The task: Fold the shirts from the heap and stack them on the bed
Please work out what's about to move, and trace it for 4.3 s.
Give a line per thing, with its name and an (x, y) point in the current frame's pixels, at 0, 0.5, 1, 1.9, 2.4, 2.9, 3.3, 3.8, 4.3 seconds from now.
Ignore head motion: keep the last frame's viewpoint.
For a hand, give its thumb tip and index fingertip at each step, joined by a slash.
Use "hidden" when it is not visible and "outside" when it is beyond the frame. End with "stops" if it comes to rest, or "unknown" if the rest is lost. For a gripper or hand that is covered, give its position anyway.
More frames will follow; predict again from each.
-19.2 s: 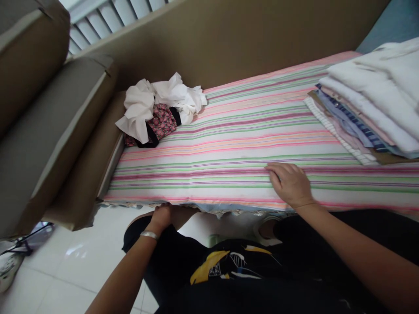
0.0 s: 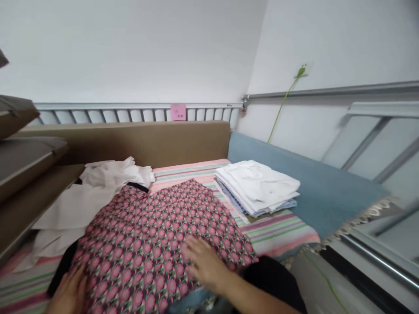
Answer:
pink floral shirt with black trim: (160, 240) (164, 227) (161, 231) (156, 236) (155, 234) (170, 240) (167, 243) (164, 243) (160, 243)
right hand: (191, 259)/(185, 244) (204, 185)/(206, 183) (198, 181)/(199, 183) (163, 203)/(160, 197) (195, 214)/(193, 207) unknown

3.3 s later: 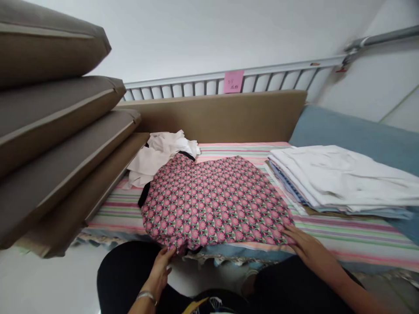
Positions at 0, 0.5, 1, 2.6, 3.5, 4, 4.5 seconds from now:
left hand: (176, 245)/(173, 246) (169, 256)/(169, 249) (167, 230)/(170, 228) unknown
right hand: (288, 245)/(279, 231) (300, 242)/(291, 235) (296, 215)/(291, 215) unknown

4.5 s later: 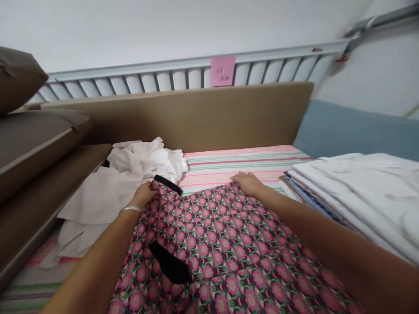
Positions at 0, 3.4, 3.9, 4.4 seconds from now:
pink floral shirt with black trim: (219, 253) (222, 279) (221, 281) (242, 278)
left hand: (157, 191)/(156, 187) (136, 276)/(129, 253) unknown
right hand: (242, 184)/(231, 179) (272, 227)/(267, 211) outside/(167, 300) (186, 287)/(174, 257)

